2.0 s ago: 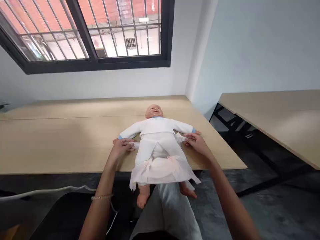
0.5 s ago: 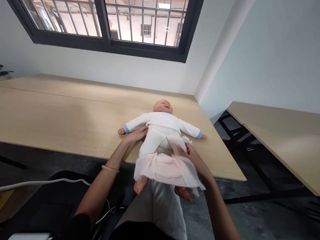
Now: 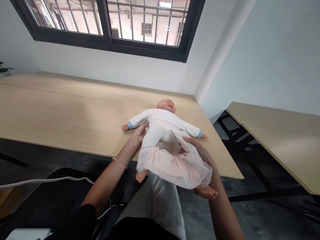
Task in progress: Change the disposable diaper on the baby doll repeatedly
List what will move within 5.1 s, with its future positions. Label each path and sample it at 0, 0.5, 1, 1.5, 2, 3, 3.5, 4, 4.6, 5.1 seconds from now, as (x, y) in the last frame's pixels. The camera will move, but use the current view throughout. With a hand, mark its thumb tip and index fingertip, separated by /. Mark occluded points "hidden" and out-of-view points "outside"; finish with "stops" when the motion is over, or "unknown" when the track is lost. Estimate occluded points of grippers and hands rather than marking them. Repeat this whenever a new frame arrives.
baby doll in white outfit: (163, 129) (163, 128) (163, 126) (163, 127) (162, 127) (162, 126) (161, 122) stops
white and pink disposable diaper: (173, 165) (170, 169) (164, 174) (164, 174) (165, 174) (162, 147) (166, 138) (169, 141) (168, 142) (167, 144)
left hand: (155, 125)/(155, 123) (150, 126)/(147, 123) (147, 136)/(150, 132) (147, 132)/(145, 129) (145, 129)/(144, 129) (152, 152)/(151, 137) (148, 155)/(150, 140) (180, 137)/(180, 132) (180, 136)/(178, 135) unknown

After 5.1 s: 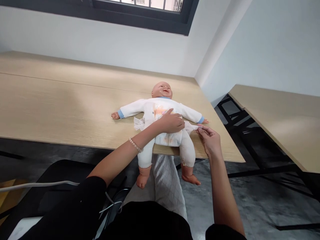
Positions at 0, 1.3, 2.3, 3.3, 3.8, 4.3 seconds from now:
right hand: (197, 129)/(198, 126) (197, 121)/(203, 118) (193, 117)/(192, 120) (171, 122)/(167, 118) (169, 121)/(167, 115) (142, 121)/(139, 118)

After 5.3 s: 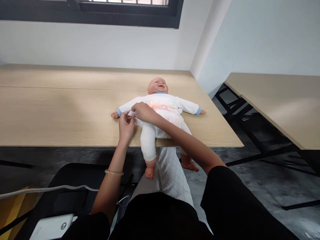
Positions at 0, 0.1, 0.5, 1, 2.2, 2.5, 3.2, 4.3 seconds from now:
left hand: (135, 116)/(131, 113) (139, 116)/(137, 112) (144, 111)/(141, 113) (147, 116)/(148, 112) (152, 143)/(156, 141) (151, 141)/(156, 137) (154, 132)/(154, 133) (155, 124)/(152, 126)
right hand: (135, 114)/(134, 116) (136, 114)/(135, 115) (145, 106)/(143, 108) (154, 108)/(153, 111) (185, 144)/(182, 143) (184, 143)/(180, 140) (180, 135)/(178, 135) (179, 126)/(180, 129)

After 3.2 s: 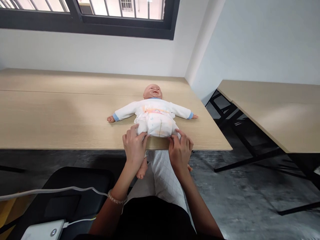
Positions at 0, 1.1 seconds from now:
left hand: (148, 135)/(148, 137) (149, 128)/(145, 130)
right hand: (172, 138)/(170, 138) (170, 130)/(172, 132)

